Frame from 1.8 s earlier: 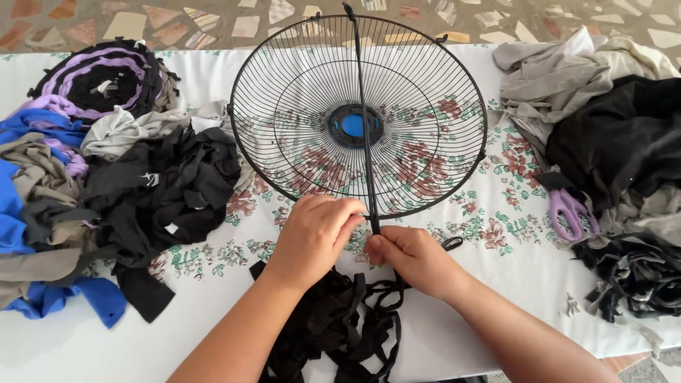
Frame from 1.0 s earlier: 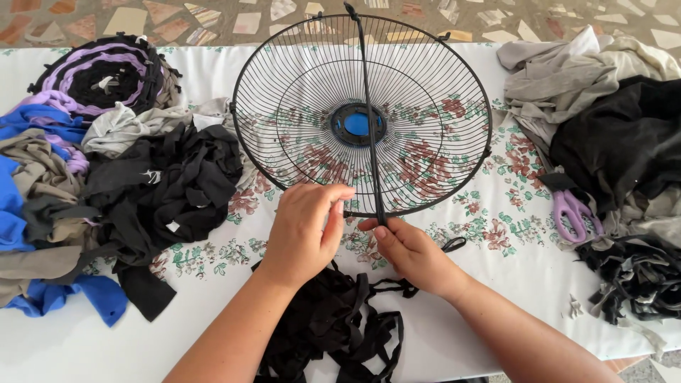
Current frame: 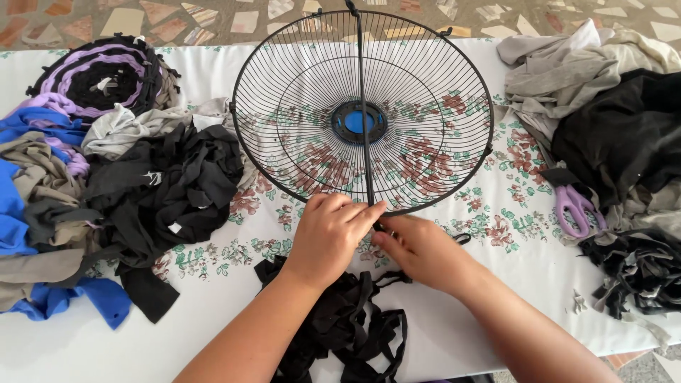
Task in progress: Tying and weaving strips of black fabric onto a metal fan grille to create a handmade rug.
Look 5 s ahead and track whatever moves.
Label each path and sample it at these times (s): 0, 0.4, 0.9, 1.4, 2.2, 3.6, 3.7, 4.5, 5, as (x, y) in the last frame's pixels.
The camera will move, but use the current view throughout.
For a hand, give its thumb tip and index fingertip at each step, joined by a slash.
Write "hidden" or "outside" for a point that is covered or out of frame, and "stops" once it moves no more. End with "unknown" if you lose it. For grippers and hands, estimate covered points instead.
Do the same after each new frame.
left hand: (366, 224)/(384, 202) (373, 222)/(386, 204) (372, 218)/(384, 192) (367, 223)/(377, 191) (380, 222)/(361, 182) (372, 214)/(373, 193) (373, 213)/(366, 190) (373, 210)/(346, 202) (383, 221)/(364, 203)
right hand: (380, 236)/(383, 235) (402, 185)/(394, 179) (385, 213)/(388, 209) (377, 192)/(372, 192) (385, 231)/(397, 216) (387, 226)/(383, 211) (384, 223)/(384, 211) (382, 223)/(387, 218) (403, 202)/(402, 207)

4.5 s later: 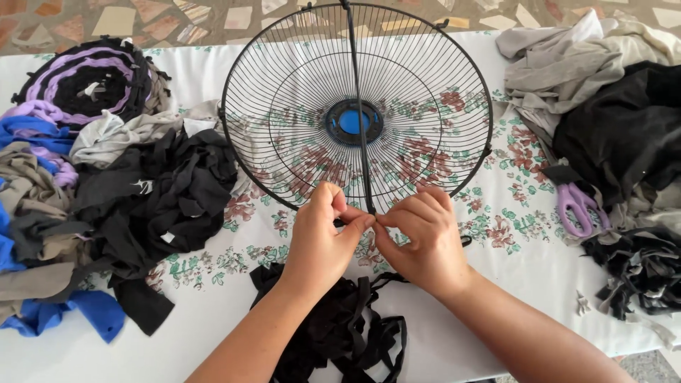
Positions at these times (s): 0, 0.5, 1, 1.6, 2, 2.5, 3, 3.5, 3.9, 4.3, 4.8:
black fabric strip: (392, 278) (392, 278) (392, 278) (392, 278) (392, 278) (392, 278) (392, 278) (392, 278) (392, 278) (425, 265) (417, 270)
lilac-handled scissors: (578, 206) (578, 206) (578, 206) (578, 206) (578, 206) (578, 206) (578, 206) (547, 224) (482, 227) (504, 201) (504, 201)
small dark fabric scrap: (560, 173) (560, 173) (560, 173) (560, 173) (560, 173) (560, 173) (560, 173) (539, 172) (460, 190) (478, 181) (478, 181)
left hand: (368, 214)/(339, 208) (378, 226)/(357, 209) (381, 230)/(361, 216) (380, 228)/(368, 213) (379, 231)/(370, 218) (373, 211)/(378, 201) (379, 190)/(374, 186) (366, 236)/(362, 225) (381, 222)/(380, 207) (378, 254)/(369, 248) (408, 307)/(420, 250)
right hand: (377, 228)/(382, 223) (399, 205)/(398, 211) (415, 223)/(425, 216) (451, 271)/(435, 252) (400, 232)/(413, 230) (377, 267)/(388, 267) (437, 258)/(415, 240) (536, 199)/(536, 163) (467, 202)/(455, 180) (456, 226)/(453, 216) (437, 283)/(443, 272)

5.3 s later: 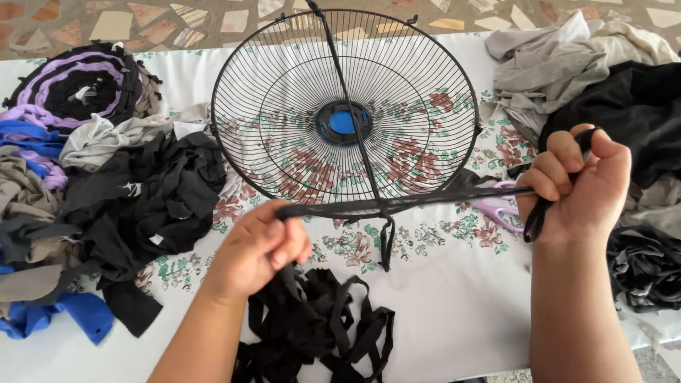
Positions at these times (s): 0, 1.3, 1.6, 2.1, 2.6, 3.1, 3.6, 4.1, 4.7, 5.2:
black fabric strip: hidden (374, 181) (301, 218) (322, 232) (306, 231) (339, 227) (378, 248) (374, 243) (372, 247) (341, 267)
left hand: (280, 228)/(298, 226) (250, 210)/(277, 200) (214, 200)/(238, 203) (214, 196)/(235, 193) (131, 200)/(169, 205) (225, 206)/(206, 174) (371, 262)/(369, 242) (354, 241)/(359, 246) (357, 247)/(362, 243) (221, 187)/(234, 174)
right hand: (594, 136)/(586, 148) (528, 145)/(525, 140) (387, 225)/(379, 212) (406, 224)/(404, 195) (427, 200)/(421, 187) (474, 216)/(461, 215) (386, 260)/(370, 248) (410, 223)/(396, 224) (384, 268)/(365, 229) (443, 223)/(429, 238)

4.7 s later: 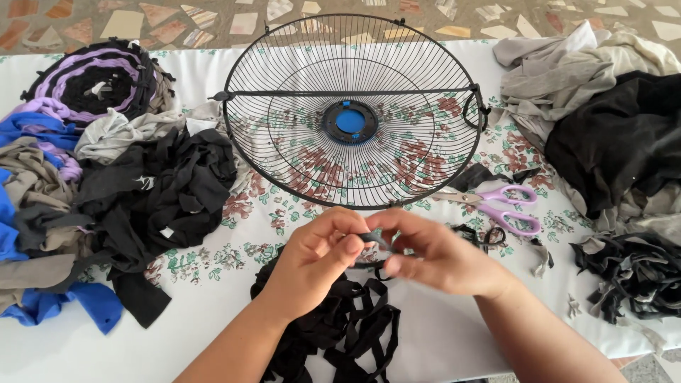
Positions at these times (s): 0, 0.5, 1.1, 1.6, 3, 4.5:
black fabric strip: (376, 238) (351, 252) (375, 231) (412, 195) (338, 220) (370, 180)
left hand: (359, 245)/(364, 241) (225, 183)/(239, 170) (365, 239)/(378, 235) (339, 230)/(347, 216) (125, 180)/(152, 189) (368, 189)/(367, 176)
right hand: (386, 265)/(367, 227) (445, 222)/(431, 237) (374, 251)/(361, 218) (488, 163)/(480, 174) (469, 216)/(454, 225) (390, 185)/(354, 153)

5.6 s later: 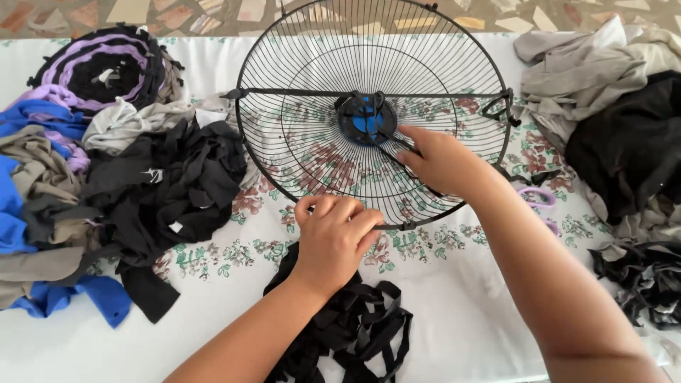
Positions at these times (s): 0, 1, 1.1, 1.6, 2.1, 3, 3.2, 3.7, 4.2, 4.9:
black fabric strip: (392, 144) (520, 133) (500, 89) (414, 164) (415, 161) (417, 163) (416, 162) (416, 164) (417, 163) (384, 171)
left hand: (375, 234)/(376, 225) (376, 237)/(376, 229) (376, 236)/(376, 227) (374, 236)/(371, 222) (372, 235)/(371, 220) (375, 229)/(373, 220) (371, 231)/(376, 222) (388, 205)/(387, 205) (422, 196)/(398, 214) (363, 142)/(368, 159)
right hand: (399, 156)/(398, 131) (501, 99)/(502, 104) (511, 56)/(517, 52) (408, 206)/(402, 197) (393, 215)/(377, 205) (394, 241)/(388, 220) (389, 236)/(393, 223) (404, 241)/(387, 227) (399, 242)/(387, 230) (404, 257)/(383, 244)

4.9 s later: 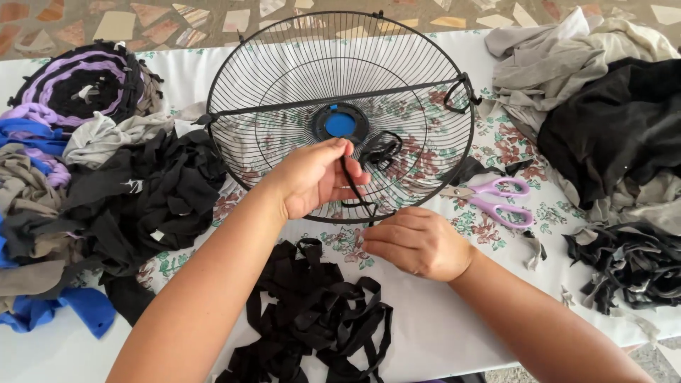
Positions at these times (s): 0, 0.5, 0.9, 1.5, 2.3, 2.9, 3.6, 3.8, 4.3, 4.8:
black fabric strip: (364, 170) (373, 158) (372, 166) stops
left hand: (344, 143)/(350, 159) (366, 197)/(389, 186) (358, 219)/(357, 217) (368, 191)/(349, 210) (374, 232)/(362, 217) (370, 217)/(356, 215) (369, 218)/(366, 217) (368, 219)/(363, 218) (356, 197)/(349, 208) (356, 198)/(354, 204)
right hand: (387, 254)/(365, 241) (384, 256)/(364, 245) (386, 217)/(390, 209) (385, 232)/(384, 229) (380, 213)/(384, 206) (406, 200)/(398, 191) (374, 232)/(373, 213) (378, 222)/(384, 213) (383, 219)/(384, 212) (385, 212)/(387, 207)

